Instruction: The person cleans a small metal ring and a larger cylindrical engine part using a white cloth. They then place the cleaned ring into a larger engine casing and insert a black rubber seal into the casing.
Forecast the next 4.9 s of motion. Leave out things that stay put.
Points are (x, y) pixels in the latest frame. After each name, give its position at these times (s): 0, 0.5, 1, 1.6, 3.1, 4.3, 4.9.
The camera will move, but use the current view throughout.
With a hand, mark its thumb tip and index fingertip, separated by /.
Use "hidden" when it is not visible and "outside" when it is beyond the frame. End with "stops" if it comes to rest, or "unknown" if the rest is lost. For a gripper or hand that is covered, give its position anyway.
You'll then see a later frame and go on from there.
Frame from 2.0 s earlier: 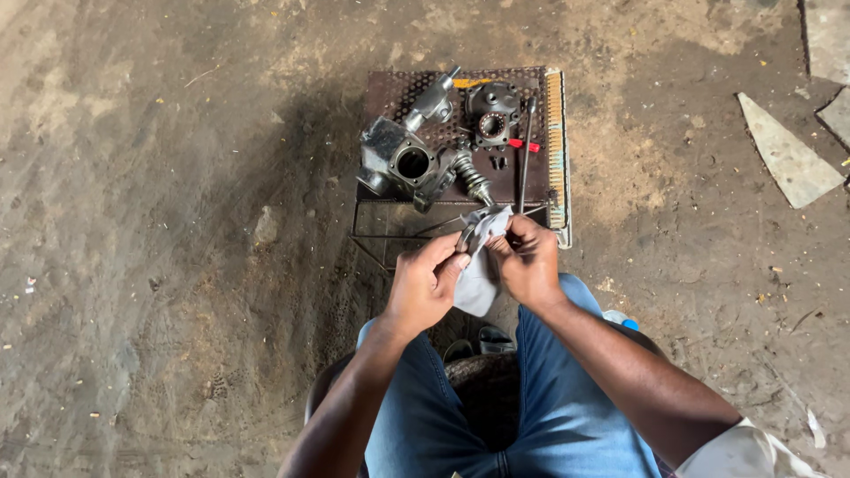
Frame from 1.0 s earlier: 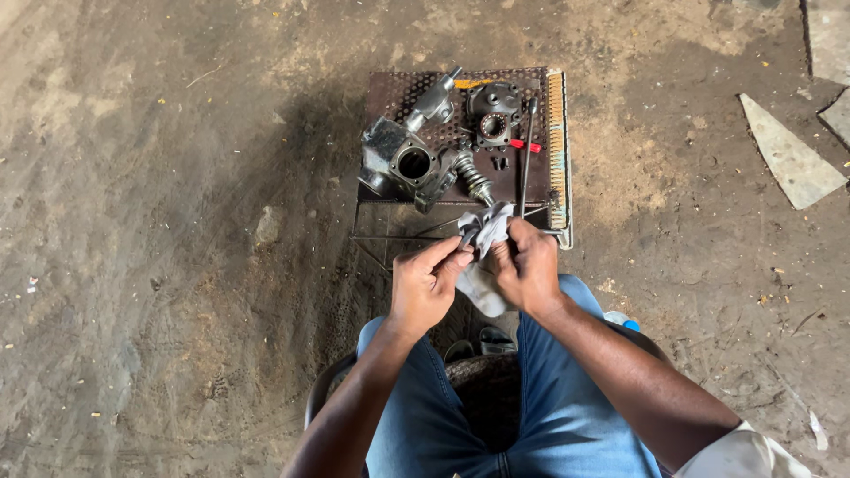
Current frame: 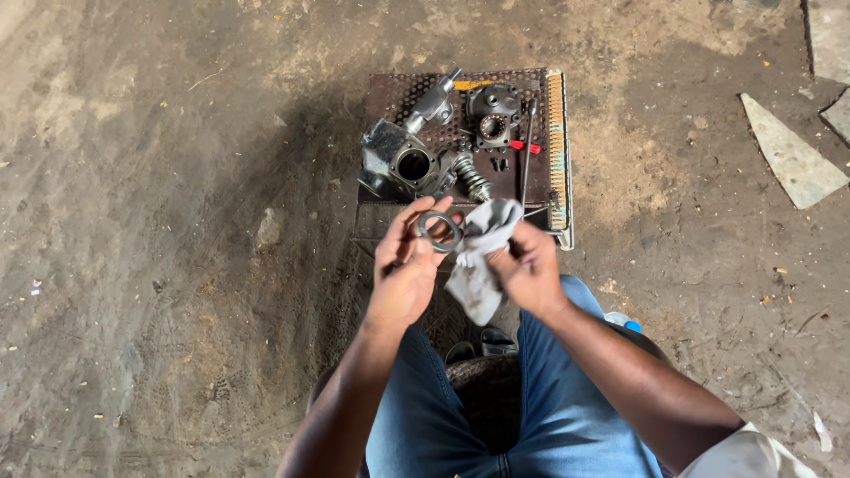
white cloth: (482, 259) (480, 268) (485, 261) (494, 258) (480, 295) (467, 286) (484, 261)
left hand: (425, 240)/(429, 200) (456, 255)/(480, 235) (462, 260)/(476, 233) (463, 257)/(477, 243) (463, 269)/(459, 221) (460, 254)/(453, 214) (442, 259)/(442, 203)
right hand: (481, 246)/(478, 237) (470, 245)/(468, 229) (495, 220)/(494, 220) (515, 202)/(504, 208) (471, 250)/(459, 248) (473, 256)/(466, 238) (502, 223)/(497, 215)

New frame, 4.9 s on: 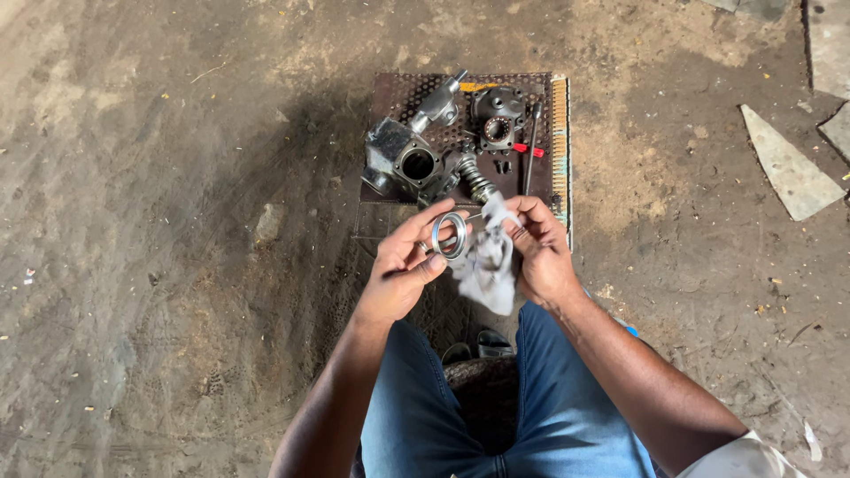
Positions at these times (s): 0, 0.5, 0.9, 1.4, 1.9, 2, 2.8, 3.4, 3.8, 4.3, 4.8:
white cloth: (487, 263) (481, 291) (484, 294) (481, 287) (464, 292) (470, 287) (501, 244) (482, 254) (470, 288) (482, 270) (481, 269)
small metal ring: (449, 235) (461, 251) (466, 257) (464, 254) (459, 254) (455, 252) (432, 235) (455, 238) (465, 250) stops
left hand: (447, 259)/(448, 204) (462, 271)/(466, 225) (466, 281)/(477, 236) (464, 272)/(470, 238) (457, 257)/(470, 249) (452, 253)/(467, 244) (418, 254)/(431, 206) (455, 266)/(455, 213) (469, 270)/(468, 224) (471, 273)/(472, 223) (457, 253)/(457, 226)
right hand: (507, 225)/(502, 217) (478, 258)/(476, 247) (479, 258)/(479, 246) (478, 257)/(485, 250) (472, 260)/(473, 252) (473, 267)/(469, 258) (538, 204)/(505, 204) (512, 224)/(489, 219) (475, 259)/(468, 247) (476, 255)/(480, 250) (481, 249)/(486, 256)

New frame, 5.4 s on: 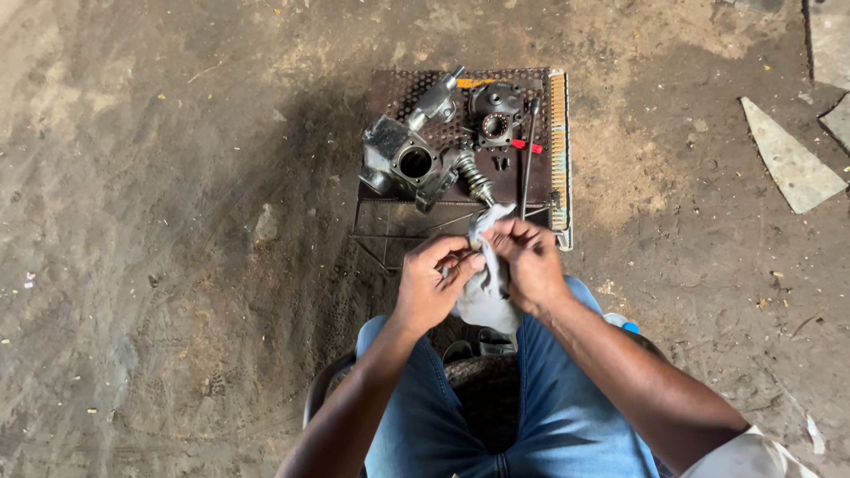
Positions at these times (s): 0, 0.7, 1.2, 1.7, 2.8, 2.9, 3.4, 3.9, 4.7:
white cloth: (486, 276) (483, 266) (473, 249) (489, 276) (485, 263) (473, 262) (490, 263) (481, 263) (495, 247)
small metal ring: (473, 244) (470, 239) (463, 263) (456, 235) (453, 239) (457, 243) (468, 247) (441, 230) (457, 266)
left hand: (481, 261)/(473, 245) (479, 258)/(467, 254) (454, 260)/(464, 267) (437, 239)/(453, 245) (427, 231)/(453, 214) (446, 243)/(469, 224) (456, 250)/(474, 227) (411, 227)/(439, 198) (438, 244)/(463, 235)
right hand: (492, 234)/(489, 229) (485, 235)/(485, 235) (477, 253)/(476, 249) (500, 228)/(486, 222) (489, 237)/(489, 233) (475, 252)/(478, 241) (488, 234)/(493, 235) (500, 226)/(492, 223) (512, 212)/(501, 216)

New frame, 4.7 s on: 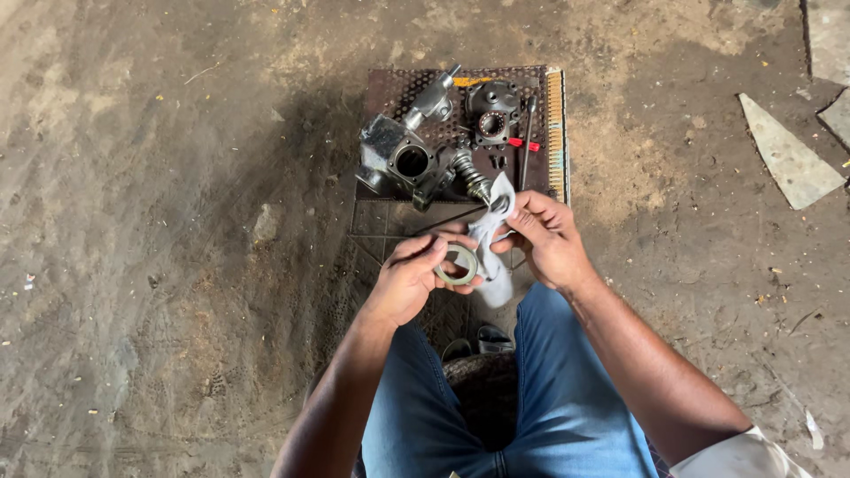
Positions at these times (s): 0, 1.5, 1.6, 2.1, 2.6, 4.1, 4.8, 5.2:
white cloth: (493, 246) (476, 266) (472, 282) (480, 244) (489, 256) (482, 276) (486, 247) (487, 250)
small metal ring: (456, 264) (428, 259) (432, 256) (457, 234) hidden (474, 261) (449, 235) (458, 243)
left hand: (436, 242)/(461, 233) (414, 233)/(440, 230) (417, 231)/(444, 231) (437, 229)/(466, 213) (462, 243)/(485, 224) (495, 295)/(470, 238) (464, 257)/(446, 208) (483, 272)/(450, 220)
right hand: (510, 210)/(499, 214) (489, 246)/(475, 237) (479, 271)/(461, 253) (466, 264)/(466, 243) (493, 237)/(486, 234) (473, 266)/(464, 261) (489, 237)/(478, 226) (488, 253)/(475, 232)

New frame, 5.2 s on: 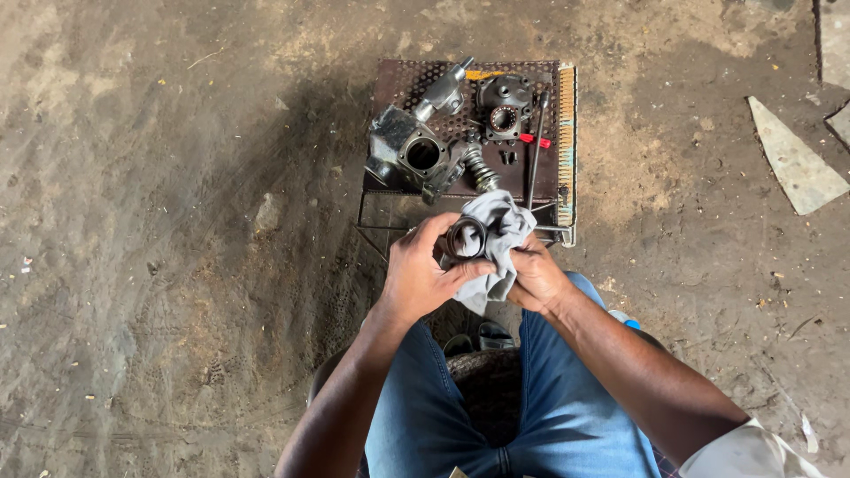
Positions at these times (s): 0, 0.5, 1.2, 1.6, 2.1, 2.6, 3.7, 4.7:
white cloth: (494, 247) (490, 250) (492, 253) (495, 253) (495, 242) (496, 271) (492, 260) (467, 263)
left hand: (491, 268)/(459, 215) (489, 270)/(468, 221) (482, 263)/(461, 221) (486, 275)/(463, 211) (468, 255)/(451, 203) (494, 275)/(480, 216) (474, 237)/(456, 207) (448, 229)/(443, 207)
right hand: (495, 249)/(483, 228) (492, 241)/(485, 230) (491, 241)/(484, 231) (498, 238)/(489, 229) (489, 244)/(483, 232) (503, 237)/(492, 234) (481, 265)/(480, 252) (488, 242)/(472, 243)

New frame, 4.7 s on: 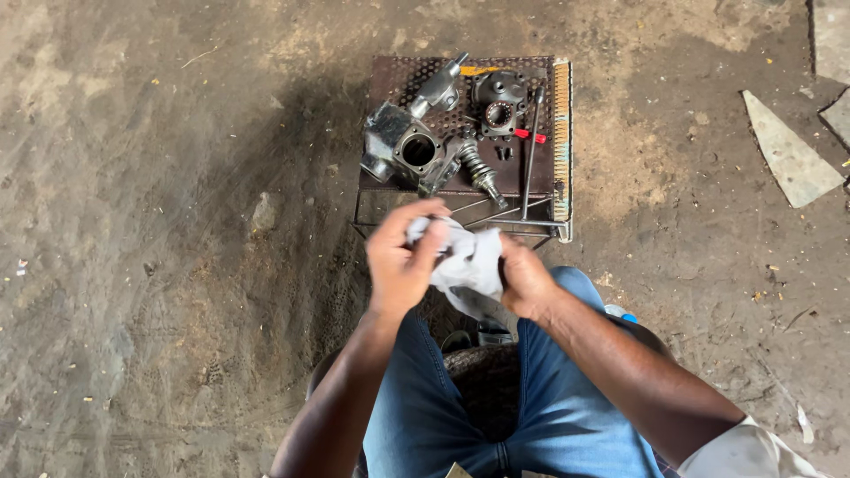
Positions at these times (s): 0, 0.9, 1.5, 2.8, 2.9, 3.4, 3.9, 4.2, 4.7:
white cloth: (461, 259) (378, 206) (372, 210) (331, 207) (331, 206) (346, 211) (352, 213) stops
small metal ring: hidden (524, 236) (522, 192) hidden hidden hidden hidden (513, 187) (513, 187)
large metal engine casing with round bore: (406, 147) (406, 147) (406, 147) (406, 147) (403, 148) (390, 154) (373, 152) (383, 178) (389, 179)
left hand: (443, 225)/(437, 203) (387, 207)/(366, 203) (379, 212)/(355, 201) (328, 190)/(319, 195) (329, 190)/(322, 192) (345, 193)/(332, 194) (353, 198)/(339, 198) (355, 197)/(338, 202) (359, 199)/(340, 208)
right hand: (481, 237)/(466, 238) (523, 214)/(515, 208) (526, 207)/(517, 184) (498, 171)/(484, 140) (480, 178)/(464, 136) (456, 185)/(445, 153) (430, 189)/(434, 160) (440, 215)/(443, 187) (439, 218)/(447, 187)

